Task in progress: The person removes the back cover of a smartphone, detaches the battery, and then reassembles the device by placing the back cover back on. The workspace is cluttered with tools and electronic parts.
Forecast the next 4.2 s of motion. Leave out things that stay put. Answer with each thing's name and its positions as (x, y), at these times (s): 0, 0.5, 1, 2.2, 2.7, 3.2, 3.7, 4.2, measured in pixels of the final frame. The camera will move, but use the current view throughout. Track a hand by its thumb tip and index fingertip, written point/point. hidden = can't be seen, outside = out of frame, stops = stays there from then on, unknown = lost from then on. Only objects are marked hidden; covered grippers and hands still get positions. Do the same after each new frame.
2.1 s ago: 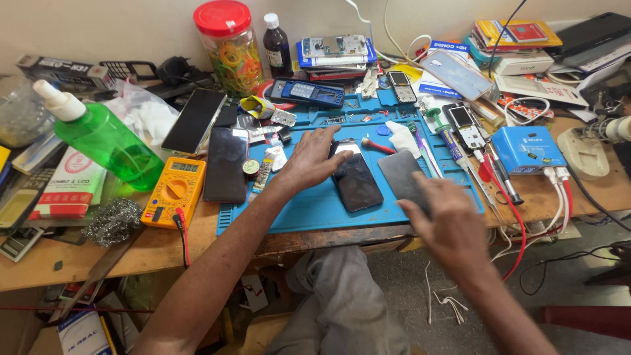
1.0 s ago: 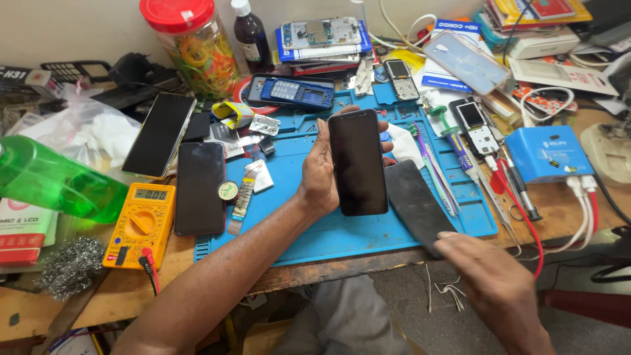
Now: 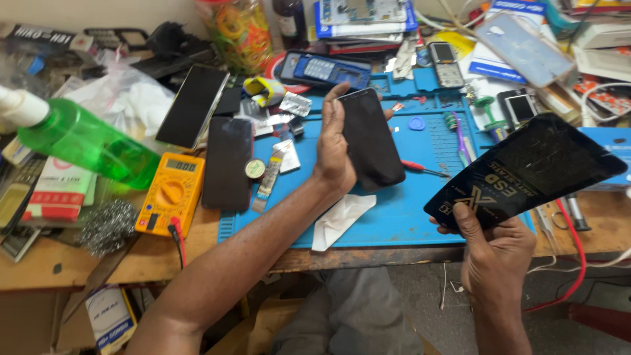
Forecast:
black ESD-printed plastic sheet: (523, 173) (437, 195) (426, 252) (375, 251) (362, 236) (357, 228) (351, 218) (342, 211)
left hand: (333, 99)/(349, 82) (339, 92)/(352, 73) (349, 89)/(360, 71) (347, 99)/(361, 74) (337, 98)/(363, 74) (339, 101)/(368, 76) (348, 108)/(374, 83) (349, 111)/(380, 93)
right hand: (455, 210)/(457, 204) (417, 193)/(431, 183) (417, 212)/(427, 198) (407, 206)/(407, 209) (399, 196)/(397, 197) (389, 188)/(392, 186) (387, 178)/(388, 176) (379, 172)/(385, 168)

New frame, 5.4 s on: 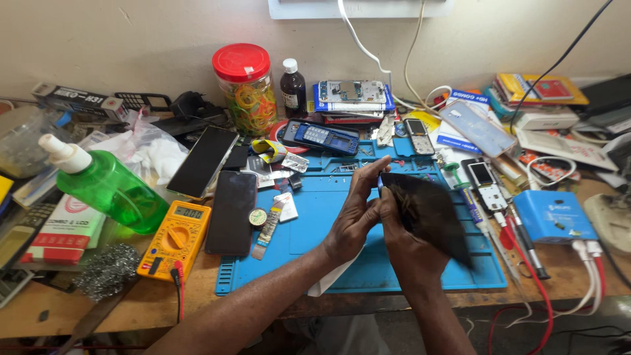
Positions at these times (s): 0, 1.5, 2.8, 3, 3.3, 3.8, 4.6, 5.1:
black smartphone with blue back: (383, 187) (379, 209) (374, 206) (373, 207) (371, 206) (367, 203) stops
black ESD-printed plastic sheet: (429, 215) (447, 150) (403, 160) (397, 166) (435, 135) (471, 139) (456, 130) (447, 137)
left hand: (381, 202)/(385, 159) (371, 194)/(405, 178) (359, 181)/(397, 180) (356, 179)/(396, 178) (352, 176)/(394, 179) (351, 166)/(365, 161) (388, 203)/(375, 164) (377, 198)/(370, 166)
right hand: (386, 194)/(396, 188) (407, 174)/(405, 162) (402, 170)/(391, 159) (408, 172)/(397, 159) (414, 175)/(413, 168) (404, 179)/(407, 170) (394, 181)/(395, 173) (383, 185)/(387, 178)

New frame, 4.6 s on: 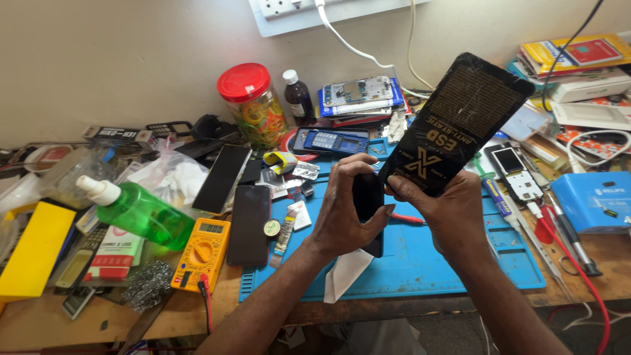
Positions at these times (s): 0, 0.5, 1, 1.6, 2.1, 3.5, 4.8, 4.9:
black smartphone with blue back: (369, 205) (364, 207) (349, 206) (346, 200) stops
black ESD-printed plastic sheet: (456, 123) (445, 132) (469, 170) (426, 217) (439, 215) (422, 184) (430, 185) (431, 185)
left hand: (392, 207)/(371, 169) (380, 202)/(365, 172) (358, 182)/(335, 160) (350, 172)/(325, 155) (351, 172)/(325, 155) (347, 167)/(331, 155) (355, 168)/(335, 152) (356, 168)/(337, 153)
right hand: (394, 184)/(396, 175) (382, 190)/(387, 181) (393, 216)/(398, 209) (384, 246)/(387, 239) (388, 244)/(391, 232) (387, 225)/(392, 228) (385, 226)/(389, 225) (385, 227)/(389, 225)

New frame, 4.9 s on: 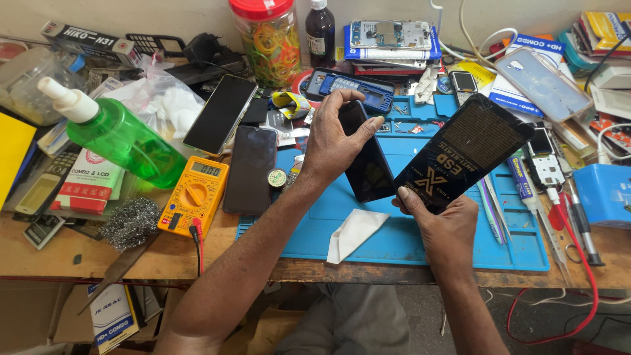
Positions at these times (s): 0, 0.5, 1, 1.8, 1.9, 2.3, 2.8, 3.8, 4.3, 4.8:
black smartphone with blue back: (367, 155) (367, 155) (370, 157) (376, 163) (375, 163) (372, 162) (372, 156) (379, 158) (383, 156) (391, 160)
black ESD-printed plastic sheet: (463, 153) (432, 155) (424, 150) (432, 139) (431, 136) (457, 108) (447, 91) (447, 106) (444, 99) (460, 84)
left hand: (381, 122)/(361, 101) (382, 121)/(369, 102) (373, 110)/(374, 105) (379, 114)/(385, 113) (380, 113)/(385, 113) (374, 144)/(388, 109) (382, 171)/(391, 94) (391, 174)/(395, 94) (396, 174)/(398, 96) (404, 172)/(406, 100)
right hand: (402, 191)/(405, 189) (400, 189)/(405, 184) (395, 175)/(402, 171) (394, 160)/(404, 156) (394, 157)/(405, 155) (391, 164)/(394, 159) (385, 150)/(388, 145) (398, 148)/(403, 159) (400, 141)/(404, 151) (407, 129)/(409, 140)

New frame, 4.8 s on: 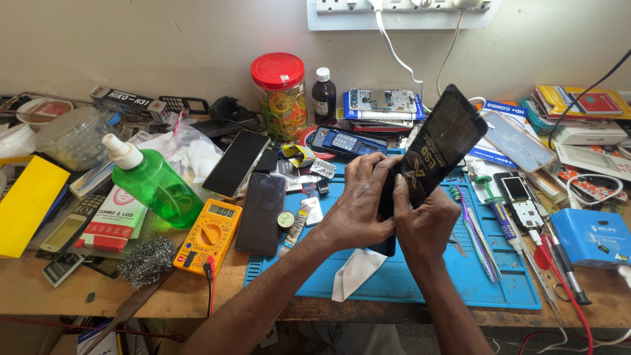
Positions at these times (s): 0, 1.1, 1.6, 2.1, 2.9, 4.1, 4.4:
black smartphone with blue back: (387, 205) (406, 203) (400, 207) (404, 208) (402, 199) (399, 196) (395, 206)
black ESD-printed plastic sheet: (441, 143) (478, 208) (423, 202) (494, 187) (461, 179) (482, 213) (478, 231)
left hand: (399, 216)/(398, 155) (419, 220)/(396, 167) (420, 219)/(392, 167) (424, 222)/(402, 184) (430, 221)/(393, 165) (424, 218)/(394, 159) (412, 214)/(406, 164)
right hand: (400, 179)/(402, 188) (428, 209)/(446, 195) (427, 203)/(432, 187) (430, 210)/(440, 199) (429, 200)/(439, 191) (433, 210)/(446, 200) (420, 215)/(431, 206)

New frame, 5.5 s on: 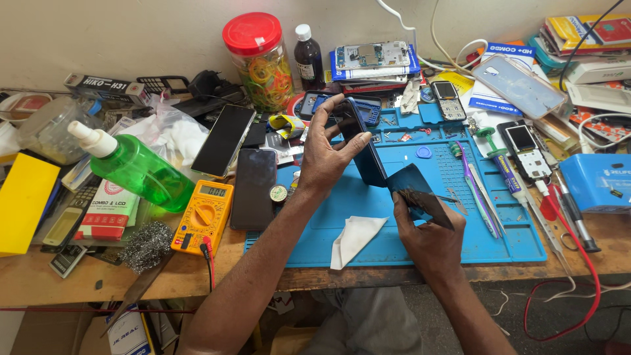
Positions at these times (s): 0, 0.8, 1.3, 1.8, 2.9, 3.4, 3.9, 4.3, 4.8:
black ESD-printed plastic sheet: (419, 194) (397, 174) (411, 164) (414, 154) (414, 134) (407, 125) (398, 114) (403, 116) (433, 145)
left hand: (370, 138)/(342, 99) (373, 139)/(349, 97) (376, 140)/(350, 97) (377, 144)/(355, 98) (366, 149)/(362, 101) (370, 152)/(366, 98) (386, 159)/(370, 97) (370, 148)/(351, 94) (353, 141)/(332, 99)
right hand: (396, 200)/(403, 198) (387, 177)/(391, 167) (387, 176)/(394, 179) (383, 171)/(389, 173) (387, 158)/(394, 162) (389, 151)/(392, 146) (392, 144)/(395, 143) (399, 142)/(407, 148) (402, 180)/(408, 177)

